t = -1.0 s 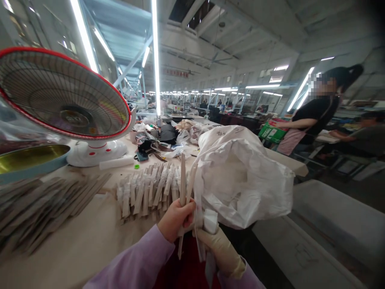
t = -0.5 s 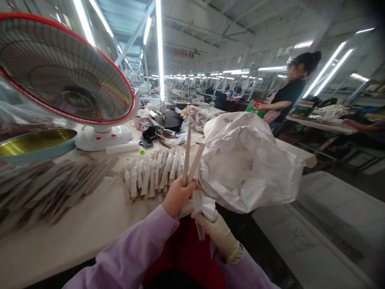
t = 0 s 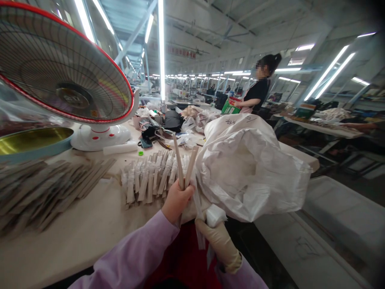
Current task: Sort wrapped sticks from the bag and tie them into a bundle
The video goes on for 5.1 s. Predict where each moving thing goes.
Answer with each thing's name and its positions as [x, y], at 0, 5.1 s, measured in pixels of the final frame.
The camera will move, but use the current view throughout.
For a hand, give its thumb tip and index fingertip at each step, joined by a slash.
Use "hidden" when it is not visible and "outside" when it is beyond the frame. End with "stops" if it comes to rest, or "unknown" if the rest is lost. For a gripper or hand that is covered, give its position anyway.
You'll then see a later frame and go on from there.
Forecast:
white plastic wrapping strip: [215, 216] [246, 215]
flat beige stick: [189, 173] [214, 201]
flat beige stick: [180, 170] [197, 199]
left hand: [195, 187]/[192, 185] [204, 211]/[203, 210]
right hand: [195, 219]/[196, 216] [249, 177]/[243, 186]

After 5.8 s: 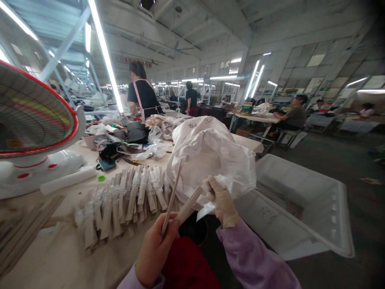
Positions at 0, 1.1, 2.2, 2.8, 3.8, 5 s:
white plastic wrapping strip: [209, 206] [203, 217] [173, 232] [170, 226] hidden [160, 255]
flat beige stick: [171, 202] [160, 203] [82, 204] [155, 207] [175, 219] [174, 212]
left hand: [177, 223]/[178, 218] [171, 225]/[168, 230] [87, 222]/[89, 217] [165, 221]/[161, 228] [163, 238]/[168, 253] [159, 232]/[157, 246]
right hand: [210, 177]/[209, 186] [194, 197]/[190, 201] [176, 209]/[174, 197] [179, 200]/[172, 196] unknown

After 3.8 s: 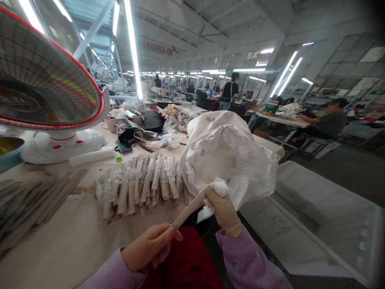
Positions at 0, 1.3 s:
left hand: [177, 226]/[180, 241] [174, 219]/[170, 232]

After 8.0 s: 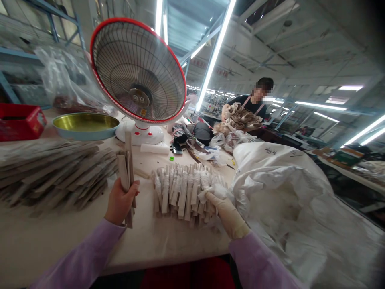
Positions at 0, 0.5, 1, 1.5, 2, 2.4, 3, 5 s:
white plastic wrapping strip: [219, 194] [248, 211] [298, 266] [305, 267] outside [262, 285] [245, 268] hidden
bunch of flat beige sticks: [126, 178] [156, 182] [230, 235] [240, 239] [238, 241] [234, 233] [216, 241] [153, 167]
flat beige stick: hidden hidden hidden hidden [269, 245] [261, 235] [249, 234] hidden
left hand: [139, 182]/[133, 182] [161, 202]/[157, 197] [228, 251]/[218, 244] [238, 251]/[231, 244] [242, 255]/[233, 255] [238, 248]/[228, 247] [222, 273]/[214, 266] [155, 177]/[149, 177]
right hand: [208, 192]/[209, 201] [242, 204]/[244, 215] [302, 229]/[291, 236] [287, 242]/[274, 252] [264, 245]/[258, 257] unknown

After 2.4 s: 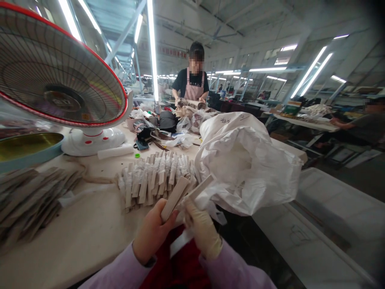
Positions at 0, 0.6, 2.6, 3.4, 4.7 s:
white plastic wrapping strip: [191, 229] [179, 223] hidden [174, 233] [200, 200]
bunch of flat beige sticks: [173, 201] [156, 214] [110, 173] [97, 175] [170, 191]
flat beige stick: [196, 193] [183, 196] hidden hidden hidden
left hand: [174, 211]/[170, 213] [159, 234]/[156, 233] [115, 181]/[110, 184] [103, 186]/[105, 188] [180, 202]/[176, 207]

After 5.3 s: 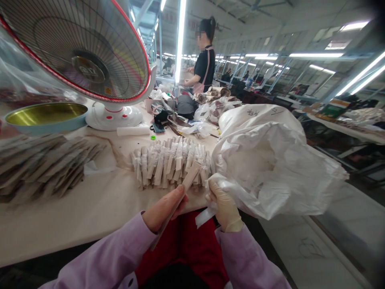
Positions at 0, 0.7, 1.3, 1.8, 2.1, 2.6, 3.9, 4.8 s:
white plastic wrapping strip: [209, 205] [210, 207] [218, 199] [218, 212] [216, 210] [191, 229] [200, 199] [206, 198]
bunch of flat beige sticks: [183, 189] [190, 190] [194, 191] [183, 189] [176, 196] [172, 199] [183, 180] [190, 189]
left hand: [183, 187]/[187, 201] [192, 209]/[192, 200] [201, 213]/[195, 205] [191, 208]/[186, 209] [186, 211]/[178, 213] [170, 209]/[164, 215] [191, 197]/[184, 200] [191, 201]/[187, 212]
right hand: [211, 180]/[211, 186] [219, 175]/[218, 184] [224, 177]/[221, 186] [209, 189]/[208, 194] [218, 181]/[213, 187] [199, 187]/[199, 197] [208, 185]/[200, 177] [215, 171]/[217, 180]

